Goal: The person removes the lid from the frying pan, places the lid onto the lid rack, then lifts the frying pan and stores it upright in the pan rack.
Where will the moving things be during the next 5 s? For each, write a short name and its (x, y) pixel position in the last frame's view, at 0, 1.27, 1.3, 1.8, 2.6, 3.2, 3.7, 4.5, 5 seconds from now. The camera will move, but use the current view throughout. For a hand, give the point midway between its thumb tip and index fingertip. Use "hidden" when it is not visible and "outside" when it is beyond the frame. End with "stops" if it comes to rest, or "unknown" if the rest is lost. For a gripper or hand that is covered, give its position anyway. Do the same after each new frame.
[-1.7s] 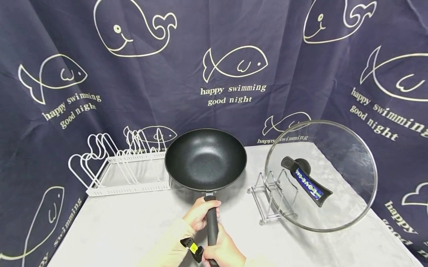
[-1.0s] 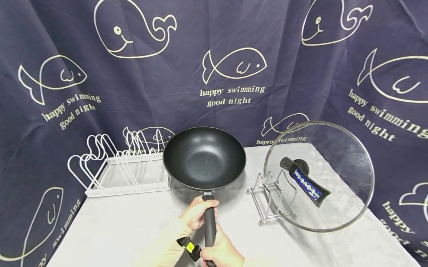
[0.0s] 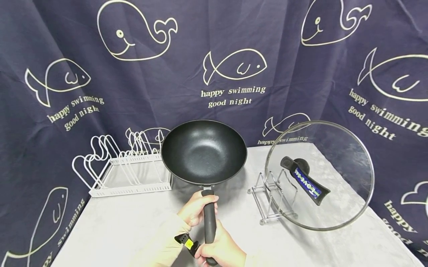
black frying pan: (204, 156) (200, 151) (201, 151) (197, 148) (194, 148) (187, 139) (179, 137) (167, 132) (166, 129)
left hand: (220, 199) (218, 193) (218, 193) (217, 191) (214, 199) (211, 196) (210, 194) (204, 192) (205, 192)
right hand: (205, 236) (208, 227) (208, 227) (204, 231) (201, 233) (201, 232) (204, 236) (201, 228) (207, 232)

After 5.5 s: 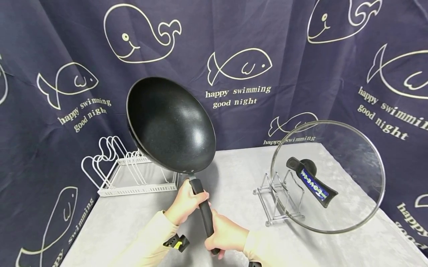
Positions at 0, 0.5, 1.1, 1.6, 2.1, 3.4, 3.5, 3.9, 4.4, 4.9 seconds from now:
black frying pan: (172, 128) (172, 126) (176, 120) (170, 114) (162, 111) (137, 97) (135, 97) (127, 98) (123, 102) (127, 106)
left hand: (209, 193) (206, 195) (203, 192) (195, 187) (187, 185) (177, 180) (176, 180) (177, 181) (168, 183) (163, 186)
right hand: (209, 234) (201, 237) (195, 232) (189, 227) (182, 229) (183, 228) (182, 226) (186, 224) (176, 230) (173, 244)

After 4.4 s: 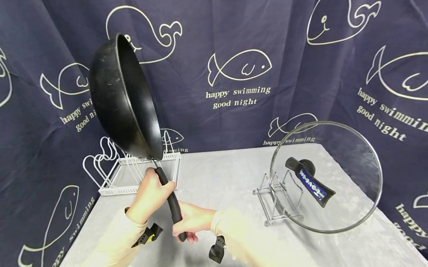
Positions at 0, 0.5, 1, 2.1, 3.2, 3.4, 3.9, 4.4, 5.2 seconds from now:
black frying pan: (124, 102) (128, 106) (137, 111) (141, 114) (141, 119) (140, 119) (142, 121) (137, 121) (133, 121)
right hand: (176, 229) (173, 242) (167, 239) (168, 235) (166, 237) (167, 237) (167, 235) (168, 240) (163, 219)

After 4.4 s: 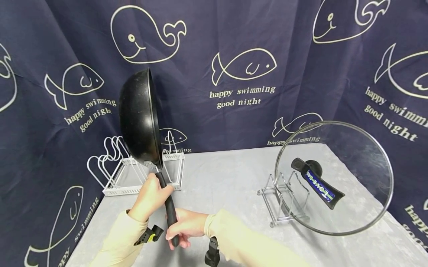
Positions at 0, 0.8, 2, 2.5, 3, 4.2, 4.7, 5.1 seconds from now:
black frying pan: (140, 122) (137, 121) (138, 123) (141, 126) (143, 128) (150, 133) (152, 135) (153, 137)
left hand: (168, 187) (167, 184) (167, 187) (167, 190) (168, 192) (171, 195) (171, 196) (171, 198)
right hand: (172, 242) (168, 221) (169, 234) (172, 241) (171, 243) (166, 239) (170, 249) (171, 252)

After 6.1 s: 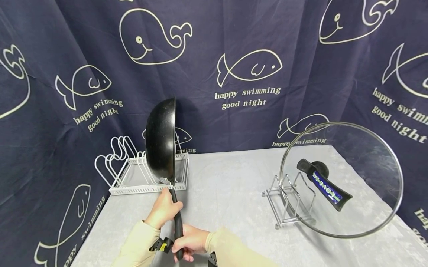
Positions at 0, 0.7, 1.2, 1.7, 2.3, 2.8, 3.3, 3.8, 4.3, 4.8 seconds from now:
black frying pan: (161, 143) (163, 148) (164, 150) (164, 150) (167, 148) (169, 147) (169, 147) stops
right hand: (178, 256) (180, 260) (182, 260) (178, 257) (181, 255) (180, 248) (178, 246) (174, 235) (174, 228) (171, 234)

